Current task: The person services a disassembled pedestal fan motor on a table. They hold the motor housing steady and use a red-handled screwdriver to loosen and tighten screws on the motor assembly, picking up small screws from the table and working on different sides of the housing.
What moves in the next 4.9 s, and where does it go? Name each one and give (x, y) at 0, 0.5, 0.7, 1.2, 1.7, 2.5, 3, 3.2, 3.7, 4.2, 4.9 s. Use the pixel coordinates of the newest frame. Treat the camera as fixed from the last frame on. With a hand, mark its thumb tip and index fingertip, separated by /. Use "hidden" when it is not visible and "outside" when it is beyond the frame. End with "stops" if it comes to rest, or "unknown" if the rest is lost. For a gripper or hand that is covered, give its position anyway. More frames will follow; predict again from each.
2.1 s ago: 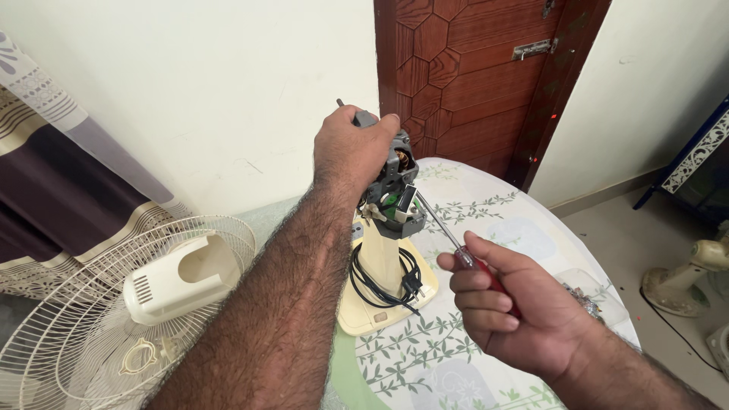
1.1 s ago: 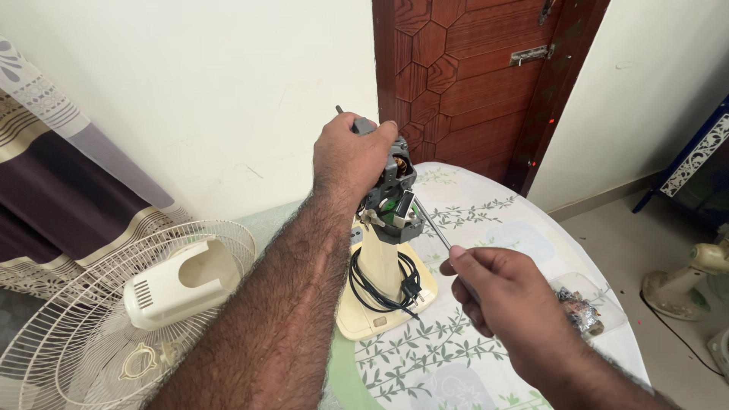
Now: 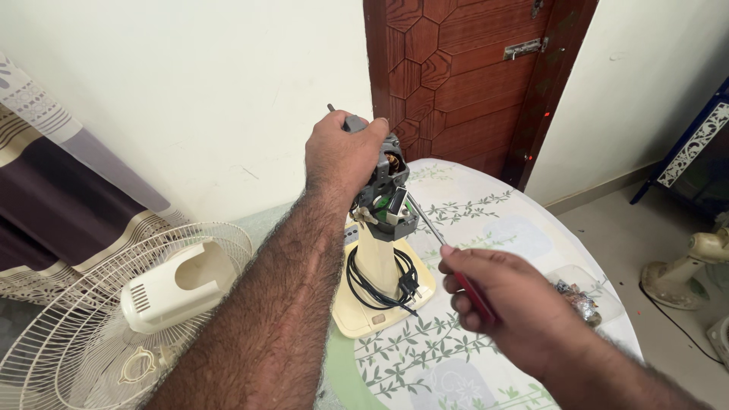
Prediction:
right hand: (447, 246)/(448, 271) (464, 238)/(448, 261) (446, 245)/(446, 273) (460, 239)/(438, 267) (461, 242)/(445, 268) (457, 232)/(444, 261) (457, 236)/(444, 266) (461, 240)/(438, 272) (460, 240)/(442, 273) (456, 254)/(464, 277) (448, 253)/(459, 288)

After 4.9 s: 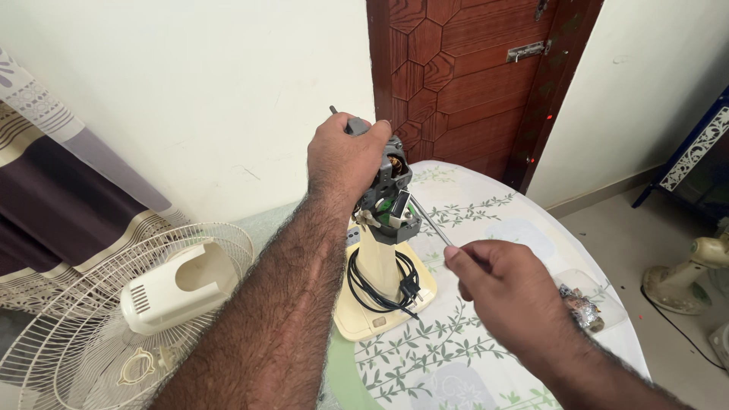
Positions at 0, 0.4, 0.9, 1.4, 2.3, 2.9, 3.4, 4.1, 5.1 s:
red-handled screwdriver: (449, 245) (453, 257) (458, 253) (453, 257) (460, 254) (457, 252) (453, 255) (453, 256) (448, 253)
right hand: (451, 255)/(462, 292) (459, 250)/(442, 271) (468, 236)/(444, 259) (456, 239)/(440, 268) (473, 235)/(457, 255) (469, 240)/(447, 256) (458, 244)/(440, 259) (462, 247)/(440, 260) (450, 244)/(433, 264)

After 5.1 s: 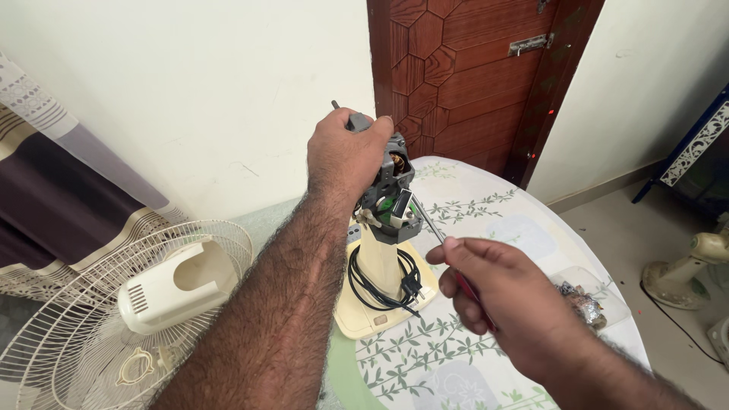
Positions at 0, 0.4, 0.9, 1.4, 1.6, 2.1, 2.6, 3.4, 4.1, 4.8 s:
red-handled screwdriver: (450, 252) (450, 248) (450, 253) (450, 252) (448, 252) (446, 251) (451, 262) (421, 342) (366, 392) (368, 403)
left hand: (386, 125)/(373, 133) (386, 127)/(375, 135) (386, 128)/(375, 137) (384, 129)/(374, 136) (384, 130)/(375, 137) (380, 131)/(371, 136) (382, 127)/(370, 133) (296, 306)/(301, 300) outside/(308, 404) (316, 395)/(314, 393)
right hand: (452, 243)/(435, 263) (448, 248)/(439, 271) (447, 245)/(450, 268) (447, 241)/(450, 269) (445, 244)/(447, 269) (443, 240)/(450, 266) (445, 239)/(447, 278) (413, 345)/(411, 353) outside/(357, 406) outside

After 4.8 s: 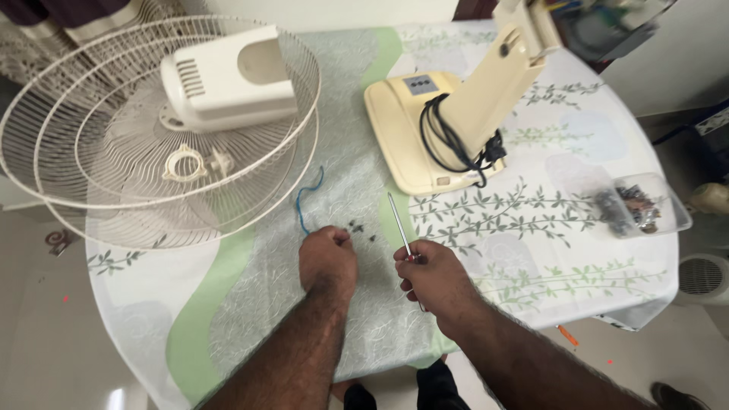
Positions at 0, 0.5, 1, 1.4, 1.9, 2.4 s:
red-handled screwdriver: (409, 254) (443, 198) (531, 160) (546, 142) (566, 125) (563, 137)
small metal screw: hidden hidden hidden (524, 16) (519, 25) (517, 31)
left hand: (348, 240)/(345, 239) (400, 166)/(399, 167) outside outside (523, 10)/(505, 13) (523, 13)/(503, 18)
right hand: (399, 269)/(397, 265) (435, 213)/(424, 207) (520, 165)/(500, 171) (532, 148)/(513, 151) (562, 136)/(532, 122) (564, 139)/(526, 123)

